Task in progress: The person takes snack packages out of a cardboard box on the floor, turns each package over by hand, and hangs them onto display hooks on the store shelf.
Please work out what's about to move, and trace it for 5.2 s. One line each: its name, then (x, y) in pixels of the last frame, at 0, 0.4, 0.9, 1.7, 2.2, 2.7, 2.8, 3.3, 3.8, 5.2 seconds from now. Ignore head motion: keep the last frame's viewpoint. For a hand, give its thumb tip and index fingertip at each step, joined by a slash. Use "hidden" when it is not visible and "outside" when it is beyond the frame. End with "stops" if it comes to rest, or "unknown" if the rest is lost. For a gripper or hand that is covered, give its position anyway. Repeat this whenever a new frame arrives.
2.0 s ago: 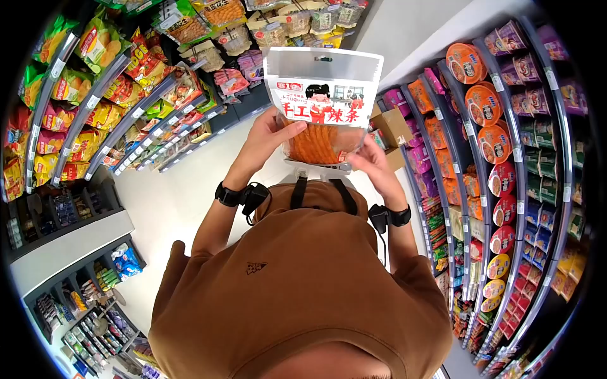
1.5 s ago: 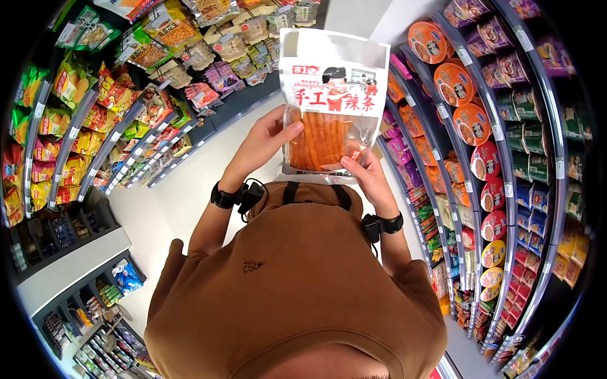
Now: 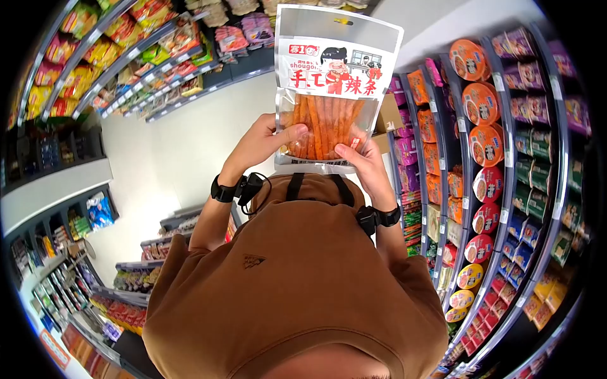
red-and-white spicy strip snack pouch: (332, 87) (246, 132) (222, 170) (210, 171) (244, 175) (383, 183) (405, 187) (438, 192) (395, 197) (300, 231)
left hand: (303, 126)/(304, 131) (232, 178)/(236, 169) (228, 213)/(220, 193) (218, 207)/(213, 188) (248, 225)/(242, 197) (383, 222)/(373, 198) (399, 217)/(389, 196) (423, 234)/(423, 209) (364, 229)/(356, 213) (286, 265)/(281, 258)
right hand: (338, 145)/(335, 122) (266, 185)/(262, 167) (264, 205)/(256, 186) (281, 209)/(275, 188) (306, 234)/(303, 211) (402, 238)/(412, 216) (408, 239)/(424, 210) (425, 234)/(426, 204) (404, 243)/(389, 217) (325, 263)/(314, 238)

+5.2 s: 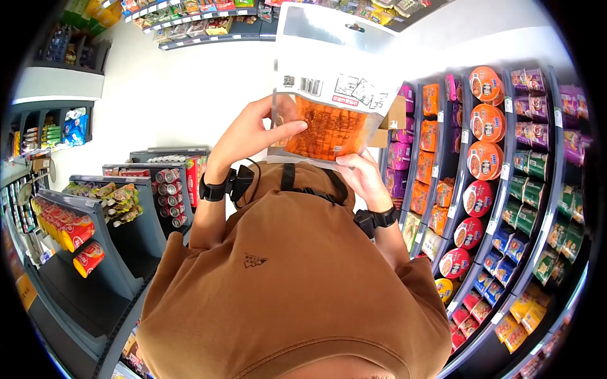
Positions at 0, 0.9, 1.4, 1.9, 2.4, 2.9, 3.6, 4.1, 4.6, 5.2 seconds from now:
red-and-white spicy strip snack pouch: (332, 89) (363, 88) (481, 156) (481, 151) (416, 31) outside outside hidden hidden hidden
left hand: (301, 121)/(294, 118) (328, 118)/(321, 111) (426, 162)/(412, 165) (431, 155)/(420, 155) (371, 55)/(366, 68) (349, 5)/(349, 15) outside outside outside outside
right hand: (341, 156)/(333, 126) (356, 158)/(346, 127) (430, 194)/(421, 168) (440, 181)/(428, 161) (402, 98)/(393, 82) (396, 44)/(400, 30) outside outside outside outside

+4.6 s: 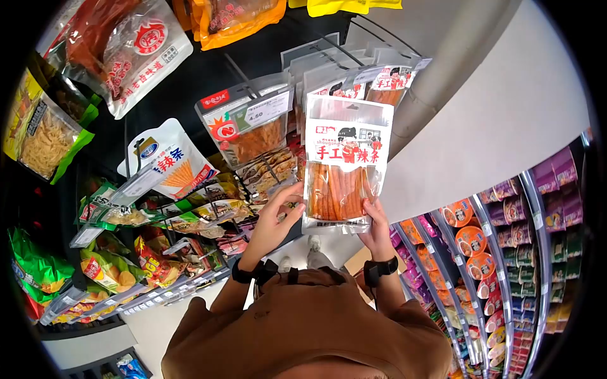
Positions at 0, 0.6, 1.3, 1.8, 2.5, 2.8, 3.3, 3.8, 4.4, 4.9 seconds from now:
red-and-white spicy strip snack pouch: (345, 163) (350, 131) (344, 130) (342, 128) (340, 126) (336, 121) (327, 108) stops
left hand: (301, 205)/(301, 183) (317, 183)/(318, 173) (314, 179)/(314, 170) (315, 178)/(315, 168) (314, 173)/(313, 166) (309, 177)/(305, 162) (318, 205)/(322, 194) (308, 253)/(313, 248) (366, 311)/(367, 309) (393, 339)/(390, 336)
right hand: (366, 200)/(361, 180) (372, 169)/(358, 153) (370, 164)/(355, 150) (368, 161)/(354, 148) (366, 156)/(352, 145) (362, 155)/(350, 144) (351, 180)/(335, 174) (330, 241)/(322, 237) (382, 313)/(374, 309) (402, 337)/(397, 337)

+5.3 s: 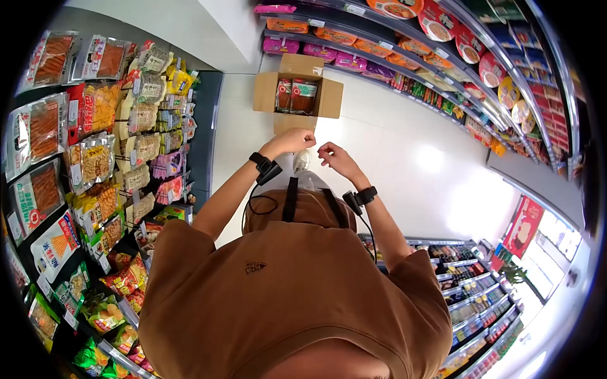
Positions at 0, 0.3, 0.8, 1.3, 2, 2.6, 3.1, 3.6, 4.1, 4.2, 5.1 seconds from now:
green-and-white spicy stick snack pouch: hidden hidden hidden hidden hidden hidden hidden (297, 102) (300, 100) (299, 100) (316, 172)
left hand: (314, 142)/(312, 141) (301, 113)/(303, 119) (283, 92)/(287, 97) (303, 110)/(304, 114) (295, 103)/(296, 105) (296, 102)/(297, 105) (294, 105)/(296, 109) (297, 103)/(297, 105) (287, 109)/(286, 114) (283, 112)/(283, 117) (288, 173)/(287, 166)
right hand: (323, 150)/(320, 151) (338, 126)/(335, 127) (339, 103)/(338, 106) (320, 97)/(318, 97) (308, 92)/(309, 87) (308, 94)/(311, 90) (315, 97)/(316, 96) (307, 102)/(309, 105) (308, 107)/(308, 109) (308, 107)/(307, 109) (351, 166)/(337, 168)

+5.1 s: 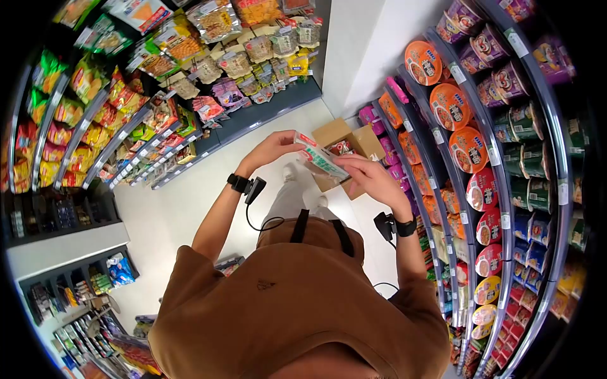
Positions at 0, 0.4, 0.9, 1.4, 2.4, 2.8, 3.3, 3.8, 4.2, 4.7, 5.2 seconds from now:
green-and-white spicy stick snack pouch: (321, 157) (296, 167) (204, 210) (174, 266) (312, 283) (327, 290) (342, 290) (325, 297) (360, 290) (385, 269) (362, 285)
left hand: (302, 145)/(305, 143) (269, 158)/(257, 166) (159, 211)/(163, 196) (178, 289)/(183, 281) (308, 312)/(312, 303) (323, 308)/(326, 294) (330, 312)/(332, 301) (328, 310)/(327, 296) (359, 327)/(361, 314) (342, 299)/(340, 288) (339, 312)/(334, 312)
right hand: (351, 166)/(338, 162) (354, 170)/(357, 142) (240, 230)/(239, 209) (199, 282)/(195, 269) (349, 295)/(346, 277) (361, 313)/(362, 300) (378, 303)/(379, 289) (352, 323)/(354, 303) (365, 315)/(365, 285) (409, 293)/(392, 278) (382, 303)/(371, 283)

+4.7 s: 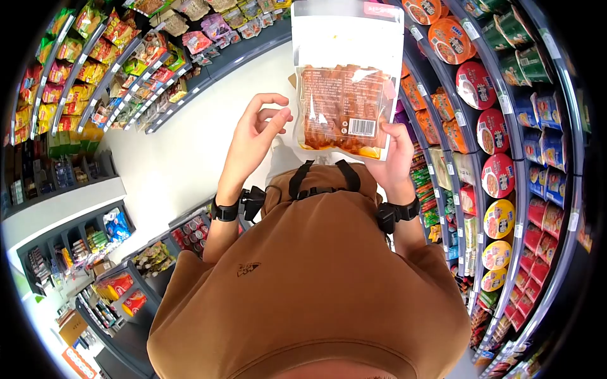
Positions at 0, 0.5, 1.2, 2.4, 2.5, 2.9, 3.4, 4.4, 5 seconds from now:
green-and-white spicy stick snack pouch: (345, 81) (316, 102) (343, 100) (350, 105) (354, 103) (366, 117) (363, 111) (333, 109) (374, 100)
left hand: (287, 110)/(285, 100) (289, 146)/(283, 146) (311, 146)/(303, 141) (315, 135)/(301, 138) (316, 131)/(303, 136) (328, 120)/(317, 128) (328, 113)/(325, 121) (302, 132)/(305, 136) (356, 176)/(359, 151)
right hand: (389, 122)/(360, 102) (350, 134)/(336, 118) (360, 146)/(352, 128) (359, 147)/(351, 137) (362, 146)/(353, 137) (392, 142)/(370, 142) (389, 143)/(375, 151) (366, 133)/(354, 126) (378, 157)/(367, 113)

